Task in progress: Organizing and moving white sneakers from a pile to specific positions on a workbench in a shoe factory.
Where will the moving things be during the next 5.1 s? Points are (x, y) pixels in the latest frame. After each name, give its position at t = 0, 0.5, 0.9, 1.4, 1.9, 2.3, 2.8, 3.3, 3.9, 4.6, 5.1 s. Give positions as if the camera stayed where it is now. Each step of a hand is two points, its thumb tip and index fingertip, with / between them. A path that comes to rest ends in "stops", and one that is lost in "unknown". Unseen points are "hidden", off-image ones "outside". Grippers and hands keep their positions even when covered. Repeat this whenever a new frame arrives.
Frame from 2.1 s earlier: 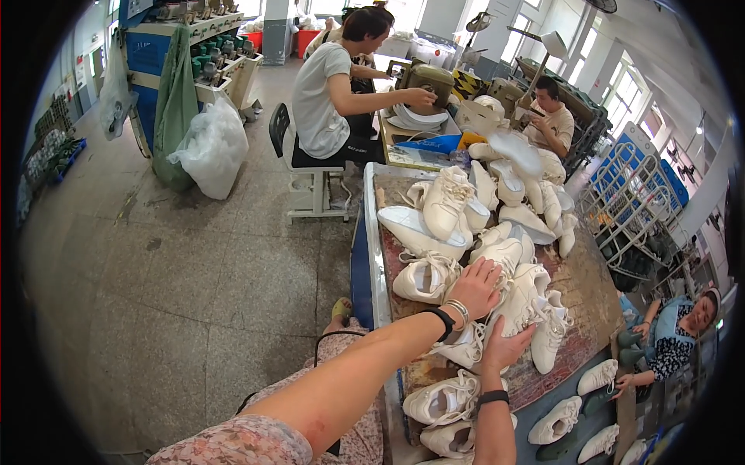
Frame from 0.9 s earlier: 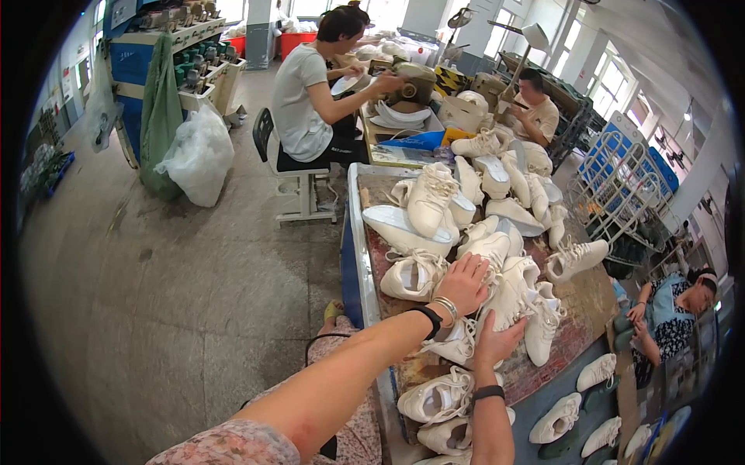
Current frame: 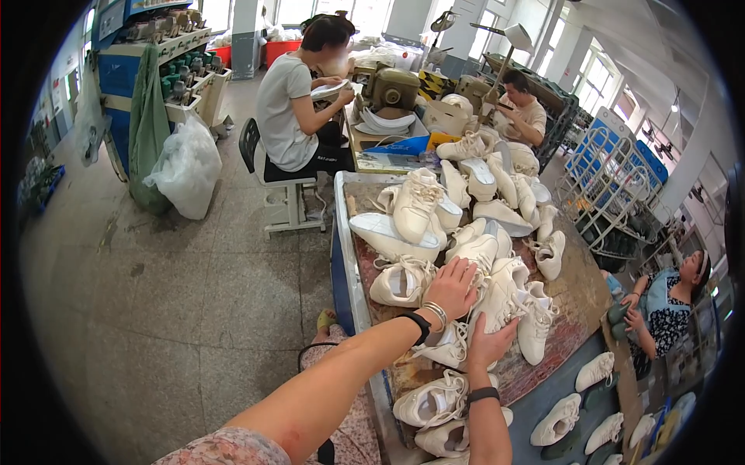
left hand: (474, 289)/(473, 264) (472, 289)/(473, 264) (472, 289)/(473, 264) (471, 288)/(472, 263) (471, 289)/(472, 264) (471, 288)/(472, 264) (471, 289)/(471, 264) (469, 288)/(470, 264) (468, 288)/(471, 263) (461, 281)/(464, 260) (457, 281)/(462, 259)

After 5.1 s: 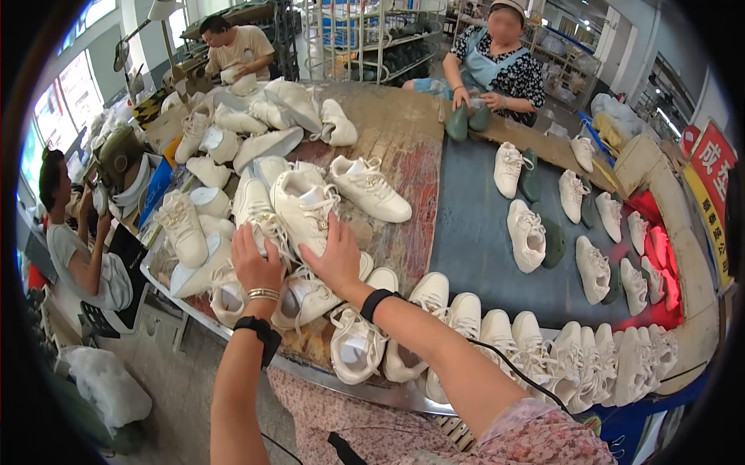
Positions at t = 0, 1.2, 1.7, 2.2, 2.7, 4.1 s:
white lace-up sneaker: (304, 212) (304, 212) (304, 212) (304, 212) (303, 207) (472, 155)
left hand: (265, 242)/(248, 224) (273, 239)/(253, 223) (267, 242)/(248, 224) (270, 242)/(251, 224) (270, 239)/(251, 223) (283, 243)/(272, 216)
right hand: (305, 247)/(333, 212) (311, 245)/(339, 212) (306, 246)/(333, 211) (308, 247)/(336, 212) (309, 245)/(336, 210) (476, 159)/(495, 145)

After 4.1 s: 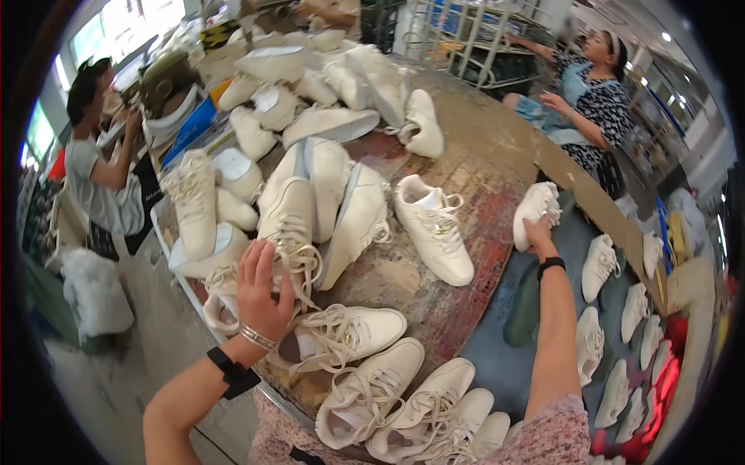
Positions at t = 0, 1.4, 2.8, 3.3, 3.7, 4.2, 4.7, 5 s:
white lace-up sneaker: hidden hidden (514, 296) (531, 321) stops
white lace-up sneaker: (434, 229) (434, 229) (434, 229) (434, 229) (434, 229) (434, 229) (434, 229) (406, 212)
green shoe last: (565, 203) (565, 203) (565, 203) (565, 203) (565, 203) (558, 228) (569, 252) (569, 252)
left hand: (286, 276)/(279, 241) (273, 274)/(261, 247) (264, 263)/(260, 238) (258, 275)/(257, 247) (249, 279)/(251, 251) (261, 282)/(268, 254) (279, 283)/(278, 256) (289, 275)/(288, 250)
right hand: (539, 218)/(564, 209) (322, 134)/(330, 126) (529, 325)/(509, 313) (551, 300)/(559, 292) (550, 256)/(565, 258) (541, 254)/(556, 254) (504, 242)/(514, 219) (393, 233)/(428, 193)

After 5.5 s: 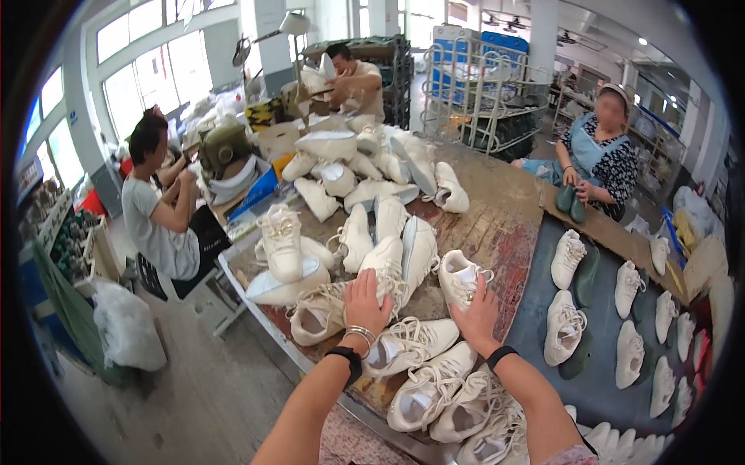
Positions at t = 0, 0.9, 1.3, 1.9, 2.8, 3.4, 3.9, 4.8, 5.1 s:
white lace-up sneaker: (381, 267) (381, 267) (378, 283) (376, 291) stops
left hand: (386, 297)/(376, 273) (383, 313)/(377, 291) (387, 317)/(377, 291) (396, 318)/(381, 296) (385, 320)/(372, 298) stops

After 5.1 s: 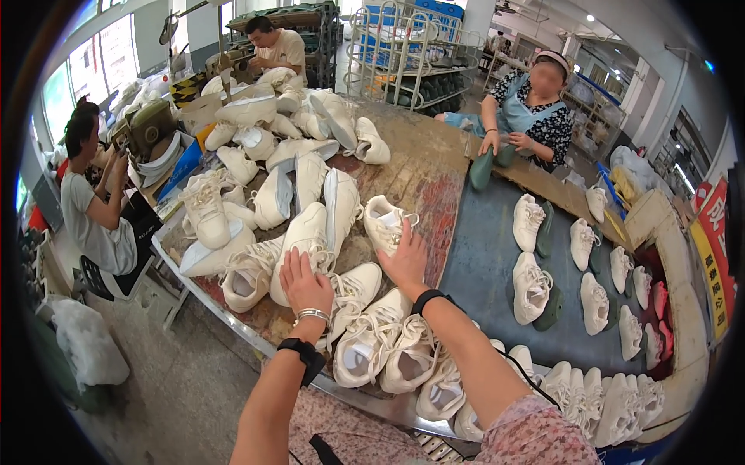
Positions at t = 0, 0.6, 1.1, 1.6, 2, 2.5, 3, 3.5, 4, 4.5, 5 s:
white lace-up sneaker: (387, 227) (388, 227) (386, 227) (387, 227) (386, 227) (387, 228) (422, 216) (487, 185) (496, 190) stops
white lace-up sneaker: (334, 119) (334, 119) (334, 119) (334, 119) (334, 119) (334, 119) (334, 119) (334, 119) (334, 119) (343, 116) (398, 150)
right hand: (383, 252)/(408, 219) (383, 252)/(409, 219) (382, 252)/(408, 219) (383, 252)/(409, 219) (381, 252)/(408, 219) (383, 252)/(409, 220) (416, 222)/(442, 195) (468, 202)/(483, 190) (368, 149)/(375, 132) (355, 138)/(363, 126) (427, 178)/(428, 155)

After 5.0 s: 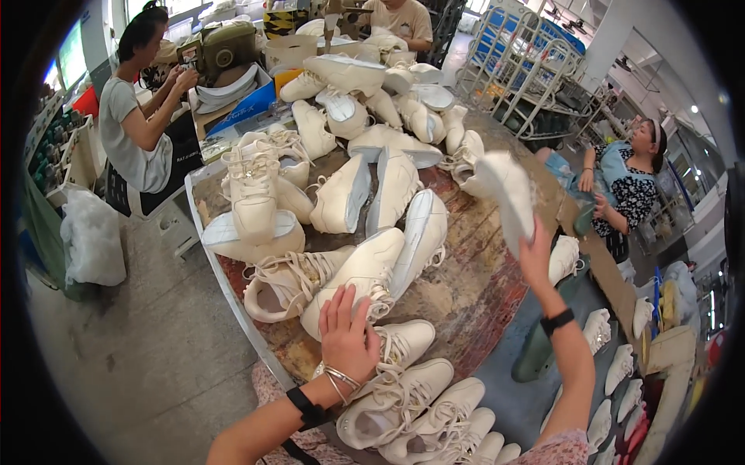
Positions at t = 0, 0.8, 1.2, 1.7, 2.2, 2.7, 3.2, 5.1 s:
white lace-up sneaker: (510, 200) (482, 273) (482, 273) (482, 273) (482, 273) (482, 273) (459, 260) (464, 274)
white lace-up sneaker: (469, 160) (479, 156) (530, 232) (532, 342) (532, 351) stops
green shoe last: (534, 351) (534, 351) (534, 351) (534, 351) (554, 347) (538, 380) stops
left hand: (368, 331)/(366, 301) (372, 338)/(371, 307) (362, 324)/(365, 296) (360, 312)/(364, 288) (357, 314)/(362, 291) (358, 317)/(361, 292) (367, 319)/(368, 293) (360, 313)/(361, 288)
right hand: (520, 239)/(533, 215) (487, 197)/(482, 186) (542, 276)/(543, 265) (520, 375)/(526, 365) (540, 355)/(561, 346) (531, 331)/(548, 311) (435, 287)/(465, 261) (434, 298)/(459, 276)

